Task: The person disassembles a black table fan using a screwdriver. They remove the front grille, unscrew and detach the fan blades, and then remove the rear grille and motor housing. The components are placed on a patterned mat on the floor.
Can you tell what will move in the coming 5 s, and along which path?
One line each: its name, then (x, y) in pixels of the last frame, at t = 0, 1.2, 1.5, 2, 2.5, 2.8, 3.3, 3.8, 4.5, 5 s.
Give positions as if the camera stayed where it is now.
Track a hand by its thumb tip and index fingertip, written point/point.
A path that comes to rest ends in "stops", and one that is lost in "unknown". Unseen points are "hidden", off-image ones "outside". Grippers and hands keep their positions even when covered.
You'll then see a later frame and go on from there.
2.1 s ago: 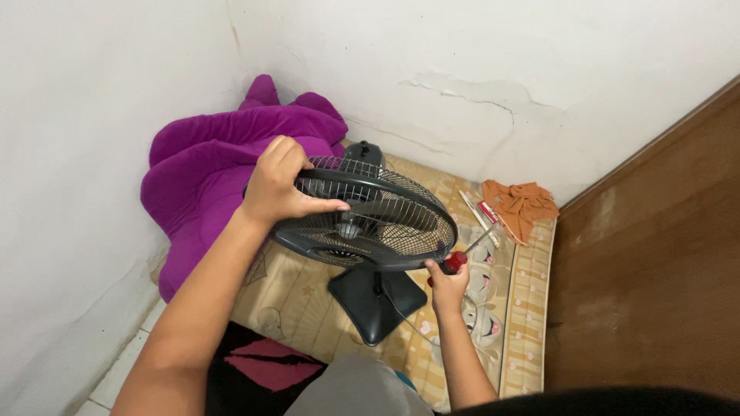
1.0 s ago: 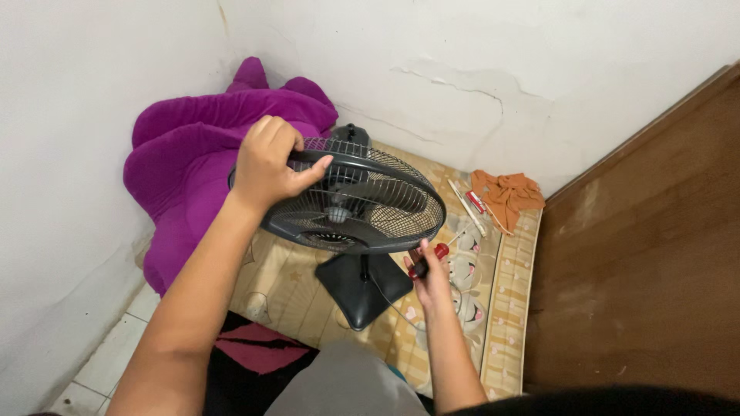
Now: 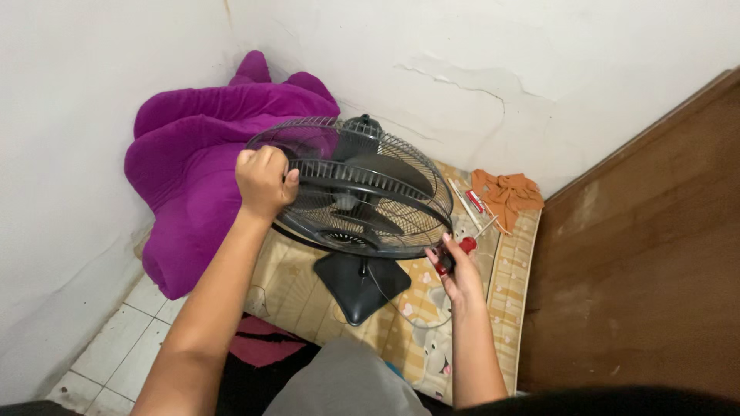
red and black screwdriver: (466, 245) (444, 262) (456, 260) (499, 262) (524, 285) (525, 294) (542, 325) (516, 310) (462, 264) (462, 228)
black fan rim ring: (353, 215) (373, 245) (389, 215) (408, 220) (433, 279) (452, 286) (457, 262) (439, 249) (452, 288) (452, 288)
front wire fan grille: (347, 231) (412, 229) stops
left hand: (300, 169)/(283, 169) (288, 205)/(291, 222) (237, 184)/(244, 216) (239, 177)/(253, 209) (390, 279)/(394, 275) (445, 317)/(447, 311) (469, 316)/(479, 304) (449, 308)/(453, 279) (362, 266)/(361, 257) (237, 171)/(224, 157)
right hand: (448, 240)/(451, 241) (426, 251)/(441, 257) (441, 247)/(445, 249) (482, 245)/(484, 255) (509, 278)/(507, 275) (511, 288)/(506, 290) (527, 324)/(524, 317) (507, 304)/(504, 305) (450, 263)/(449, 269) (443, 221)/(448, 215)

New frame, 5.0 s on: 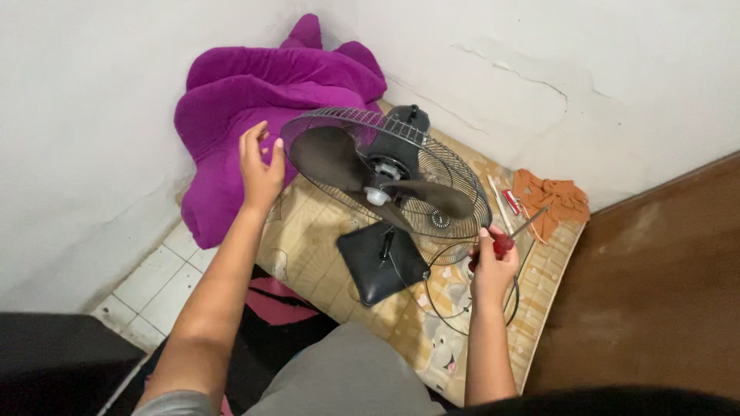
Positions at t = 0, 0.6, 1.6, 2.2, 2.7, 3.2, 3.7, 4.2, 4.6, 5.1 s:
red and black screwdriver: (503, 243) (502, 254) (518, 202) (516, 209) (522, 215) (558, 243) (627, 254) outside outside outside
black fan body with rear grille: (395, 148) (404, 155) (405, 151) (409, 148) (427, 138) (454, 141) (444, 152) stops
left hand: (278, 143)/(267, 126) (293, 148)/(297, 132) (300, 171)/(302, 160) (298, 137)/(313, 145) (331, 88)/(329, 117) (366, 108)/(365, 95) (425, 158)/(411, 125) (585, 247)/(583, 220) (693, 303)/(701, 260) outside
right hand: (484, 231)/(490, 225) (490, 241)/(503, 232) (510, 194)/(505, 198) (511, 197)/(498, 200) (516, 200)/(500, 207) (541, 228)/(540, 230) (602, 254)/(611, 247) (714, 292)/outside outside outside

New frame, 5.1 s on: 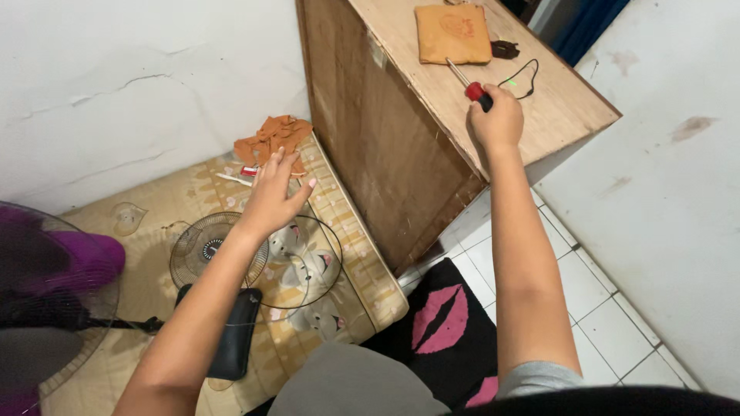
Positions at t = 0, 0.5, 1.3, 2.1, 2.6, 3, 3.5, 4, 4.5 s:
three-blade fan propeller: (17, 312) (17, 312) (17, 312) outside outside (15, 288) outside outside outside
left hand: (312, 184)/(295, 151) (249, 197)/(227, 167) outside outside (39, 353)/(22, 334) (79, 329)/(80, 321) outside (49, 350)/(23, 329) outside
right hand: (474, 104)/(486, 87) (363, 88)/(377, 46) (7, 285)/outside outside outside/(7, 319) outside/(23, 325) outside outside/(15, 308) outside/(9, 305)

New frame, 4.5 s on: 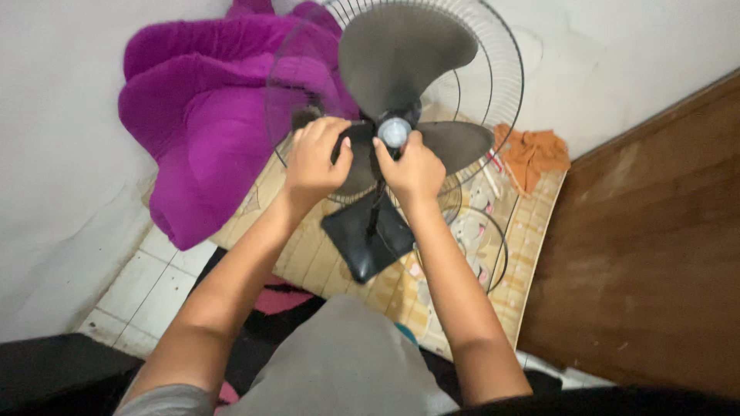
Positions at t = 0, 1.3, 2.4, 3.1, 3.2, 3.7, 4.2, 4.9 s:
left hand: (346, 144)/(346, 127) (366, 132)/(363, 90) (355, 160)/(354, 135) (356, 138)/(355, 113) (355, 140)/(355, 117) (357, 146)/(353, 133) (364, 162)/(364, 147) (370, 148)/(380, 150)
right hand: (377, 140)/(405, 151) (382, 136)/(404, 143) (375, 145)/(400, 148) (385, 144)/(409, 137) (383, 151)/(405, 139) (383, 158)/(409, 137) (385, 149)/(405, 154) (406, 153)/(415, 141)

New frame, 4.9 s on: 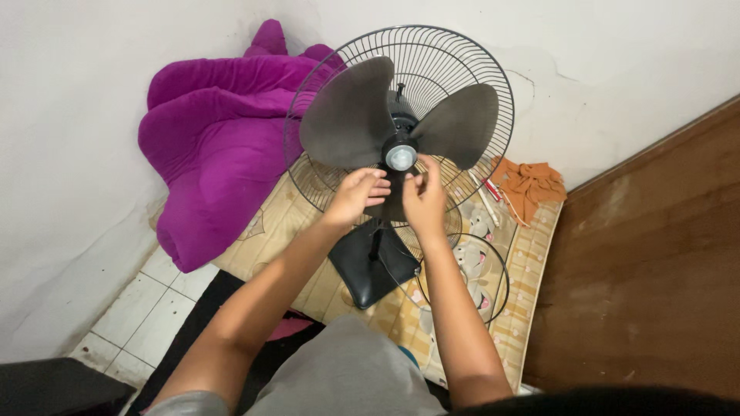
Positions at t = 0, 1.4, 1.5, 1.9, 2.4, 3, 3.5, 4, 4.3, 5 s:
three-blade fan propeller: (399, 153) (392, 159) (392, 159) (392, 159) (392, 159) (392, 159) (392, 159) (392, 159) (392, 159) (377, 164)
white plastic blade cap: (401, 157) (403, 181) (401, 191) (441, 200) (600, 266) outside outside outside hidden hidden
left hand: (375, 173)/(384, 174) (390, 197)/(377, 173) (395, 212)/(377, 169) (434, 218)/(432, 188) (555, 269)/(562, 252) (648, 313)/(661, 286) (616, 261)/(620, 220) (491, 208)/(477, 177) (407, 199)/(390, 176) (345, 197)/(338, 180)
right hand: (409, 177)/(417, 166) (418, 186)/(400, 183) (417, 192)/(394, 189) (453, 197)/(424, 196) (572, 260)/(557, 254) outside outside (607, 200)/(639, 172) (494, 188)/(501, 173) (387, 182)/(391, 172)

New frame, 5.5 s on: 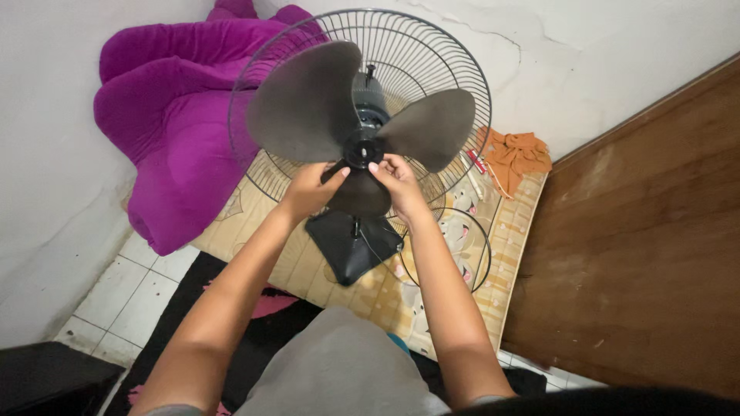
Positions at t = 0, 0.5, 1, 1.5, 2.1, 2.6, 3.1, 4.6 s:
black fan body with rear grille: (368, 111) (371, 123) (365, 124) (356, 123) (351, 98) (351, 98) (345, 91) (361, 119)
three-blade fan propeller: (364, 151) (367, 164) (365, 166) (360, 170) (368, 140) (354, 124) (354, 124) (380, 153)
left hand: (344, 172)/(344, 166) (353, 186)/(355, 169) (354, 177)/(356, 170) (349, 181)/(354, 173) (351, 197)/(346, 169) (330, 83)/(304, 11) (298, 14)/outside (338, 58)/(313, 65)
right hand: (374, 165)/(376, 157) (372, 174)/(369, 174) (367, 175)/(372, 174) (359, 178)/(372, 171) (371, 152)/(390, 149) (343, 140)/(345, 78) (335, 138)/(335, 86) (360, 152)/(407, 154)

